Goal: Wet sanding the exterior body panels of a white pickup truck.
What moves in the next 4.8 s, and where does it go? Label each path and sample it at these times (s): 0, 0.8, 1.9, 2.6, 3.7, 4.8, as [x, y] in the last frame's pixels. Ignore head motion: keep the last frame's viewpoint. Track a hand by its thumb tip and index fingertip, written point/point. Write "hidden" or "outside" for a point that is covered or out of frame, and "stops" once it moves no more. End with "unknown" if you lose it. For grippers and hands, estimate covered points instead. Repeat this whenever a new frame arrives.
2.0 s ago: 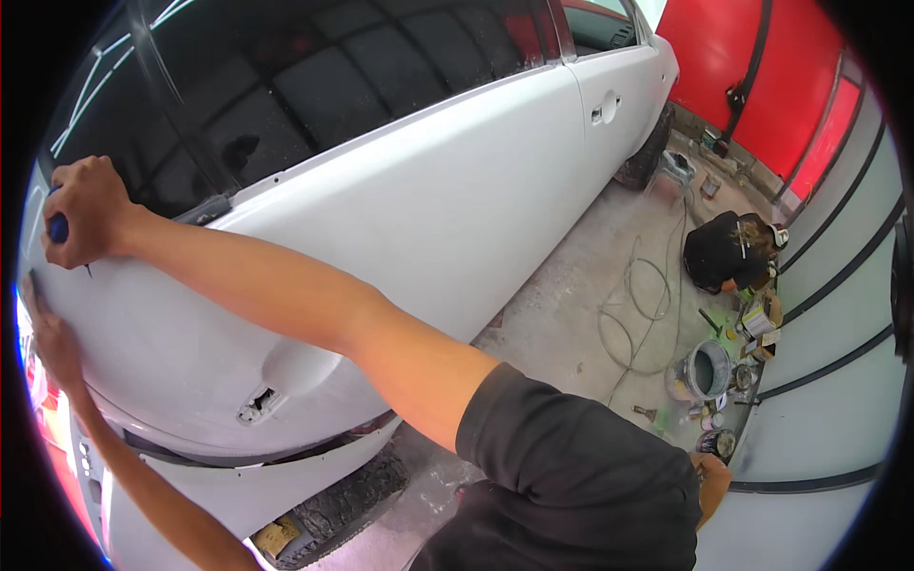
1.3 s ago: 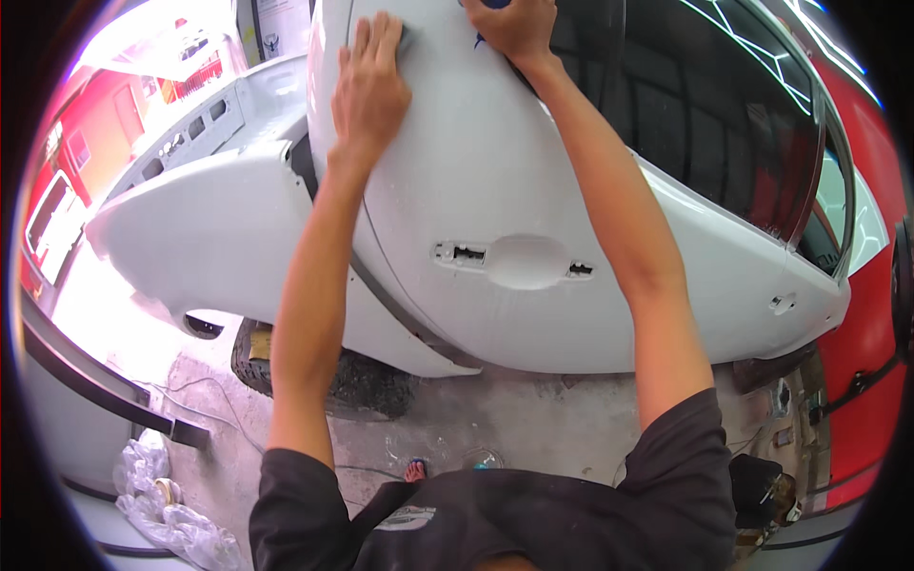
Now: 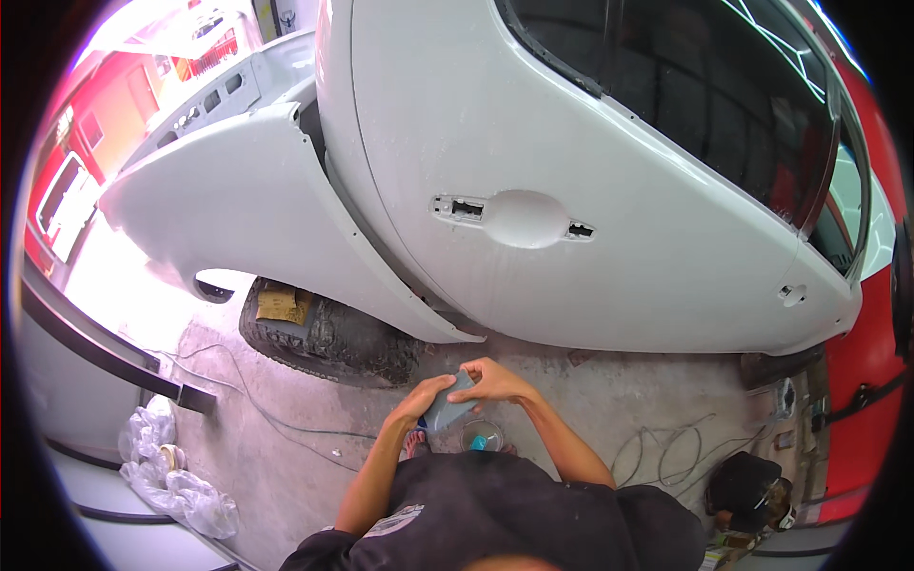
gray folded sandpaper: [451, 404] [436, 27] [439, 65] [463, 17] outside outside
blue cloth: [423, 423] outside [280, 79] [290, 77] [298, 74] [289, 73]
left hand: [450, 375]/[459, 387] outside [299, 75]/[287, 83] stops
right hand: [449, 399]/[458, 391] [448, 58]/[438, 5] [420, 80]/[447, 35] [446, 48]/outside outside outside

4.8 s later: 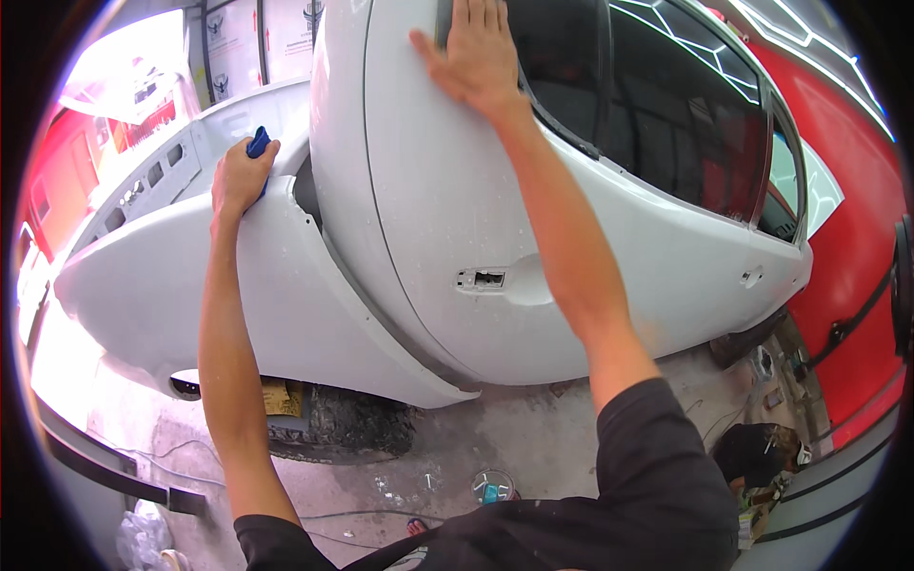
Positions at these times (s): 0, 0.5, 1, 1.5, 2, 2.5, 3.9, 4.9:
gray folded sandpaper: [448, 17] [432, 93] [418, 1] [411, 27] [384, 91] [383, 9] [424, 69] [429, 57]
left hand: [277, 147]/[261, 162] [268, 146]/[250, 161] [286, 135]/[269, 146] [284, 144]/[268, 152] [272, 148]/[256, 159] [288, 137]/[271, 146] [275, 142]/[257, 156] [272, 143]/[255, 151]
right hand: [411, 39]/outside [391, 120]/[444, 47] [384, 27]/outside [377, 50]/outside [348, 129]/[392, 55] [353, 21]/outside [388, 112]/[425, 38] [390, 98]/[442, 25]

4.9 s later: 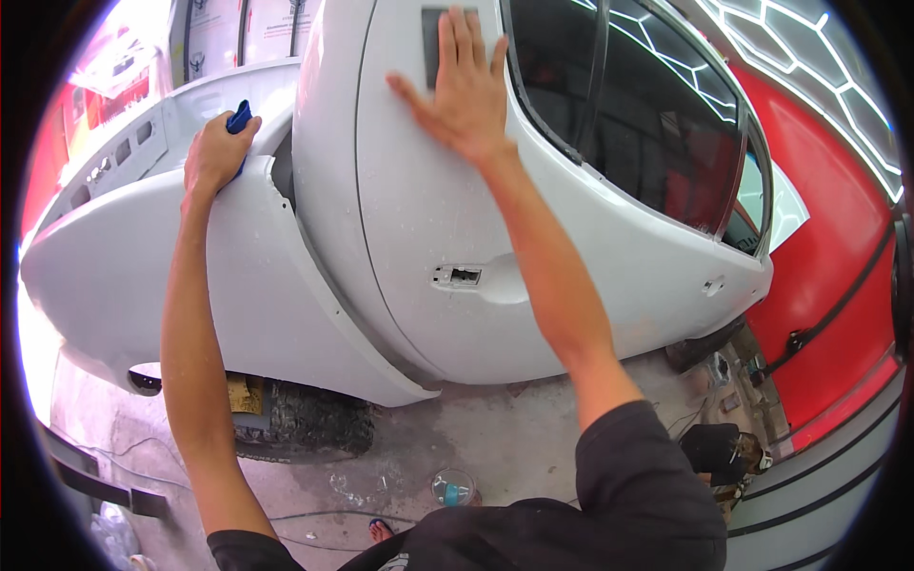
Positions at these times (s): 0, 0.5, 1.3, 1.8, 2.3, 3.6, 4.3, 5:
gray folded sandpaper: [437, 46] [432, 43] [427, 12] [439, 32] [450, 52] [470, 8] [461, 26] [458, 50]
right hand: [391, 82]/[455, 16] [384, 68]/outside [386, 29]/outside [414, 4]/outside [409, 74]/[476, 20] [420, 43]/outside [410, 54]/outside [407, 77]/[486, 12]

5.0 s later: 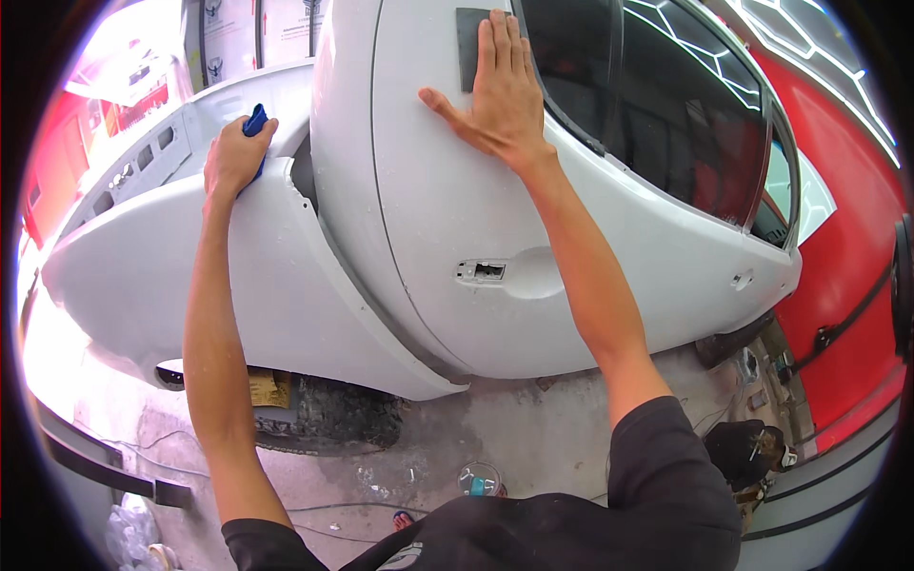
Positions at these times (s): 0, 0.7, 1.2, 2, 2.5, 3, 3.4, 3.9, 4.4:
gray folded sandpaper: [473, 47] [471, 13] [445, 82] [402, 72] [404, 106] [454, 191] [444, 364] [474, 400] [428, 412]
blue cloth: [254, 123] [262, 121] [251, 134] [263, 127] [269, 120] [274, 317] [448, 414] [506, 433] [462, 440]
left hand: [277, 123]/[258, 136] [280, 121]/[262, 132] [264, 132]/[247, 147] [281, 124]/[262, 137] [286, 120]/[270, 133] [283, 287]/[282, 283] [464, 403]/[449, 396] [523, 438]/[494, 411] [435, 431]/[440, 413]
right hand: [423, 76]/[497, 8] [429, 49]/outside [410, 112]/[463, 40] [379, 97]/[428, 25] [397, 131]/[420, 72] [487, 193]/[449, 190] [479, 371]/[453, 370] [505, 397]/[473, 419] [445, 409]/[434, 425]

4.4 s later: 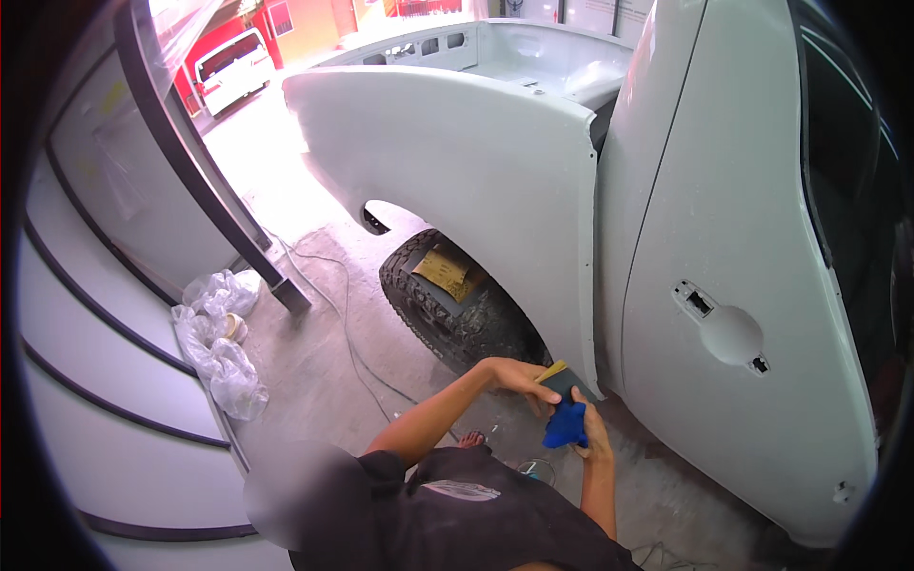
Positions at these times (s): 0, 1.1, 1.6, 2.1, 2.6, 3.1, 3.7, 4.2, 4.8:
gray folded sandpaper: [563, 381] [664, 72] [715, 41] [709, 0] [707, 15] outside outside outside [741, 1]
blue cloth: [567, 424] [738, 195] [791, 169] [820, 154] [817, 190] [808, 180] stops
left hand: [556, 398]/[569, 391] [663, 94]/[669, 71] [720, 53]/[707, 5] [707, 18]/outside [690, 18]/outside outside outside outside outside
right hand: [577, 389]/[557, 396] [704, 130]/[714, 147] outside [804, 126]/[812, 142] [805, 160]/[808, 173] [799, 154]/[802, 166] stops

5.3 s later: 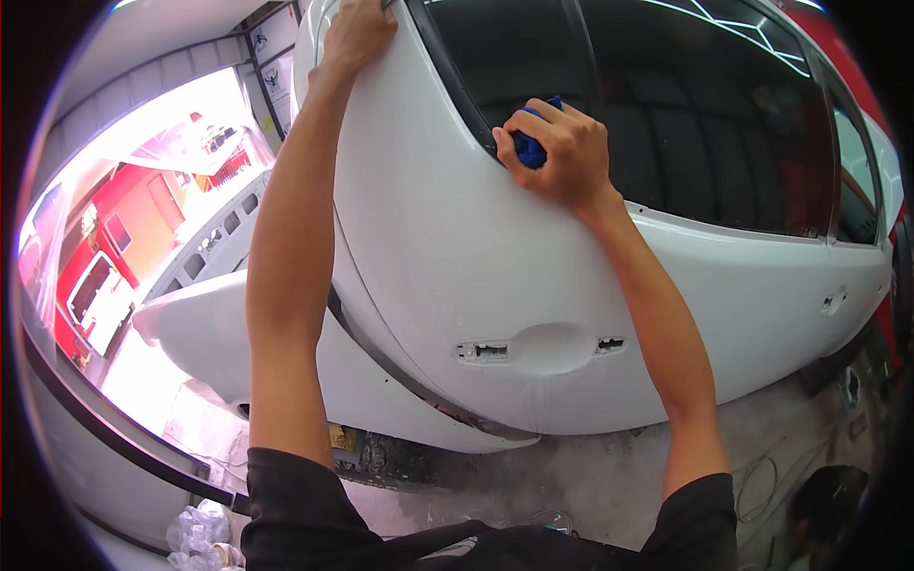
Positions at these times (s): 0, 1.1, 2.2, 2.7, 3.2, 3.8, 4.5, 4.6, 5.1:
gray folded sandpaper: [386, 4] hidden hidden [426, 81] [372, 58] [373, 157] [362, 164] [382, 233] [362, 188]
left hand: [373, 18]/outside [375, 34]/[384, 3] [371, 32]/[384, 1] [404, 83]/[416, 42] [378, 70]/[376, 31] [362, 162]/[357, 124] [363, 183]/[356, 141] [375, 229]/[365, 190] [363, 215]/[353, 176]

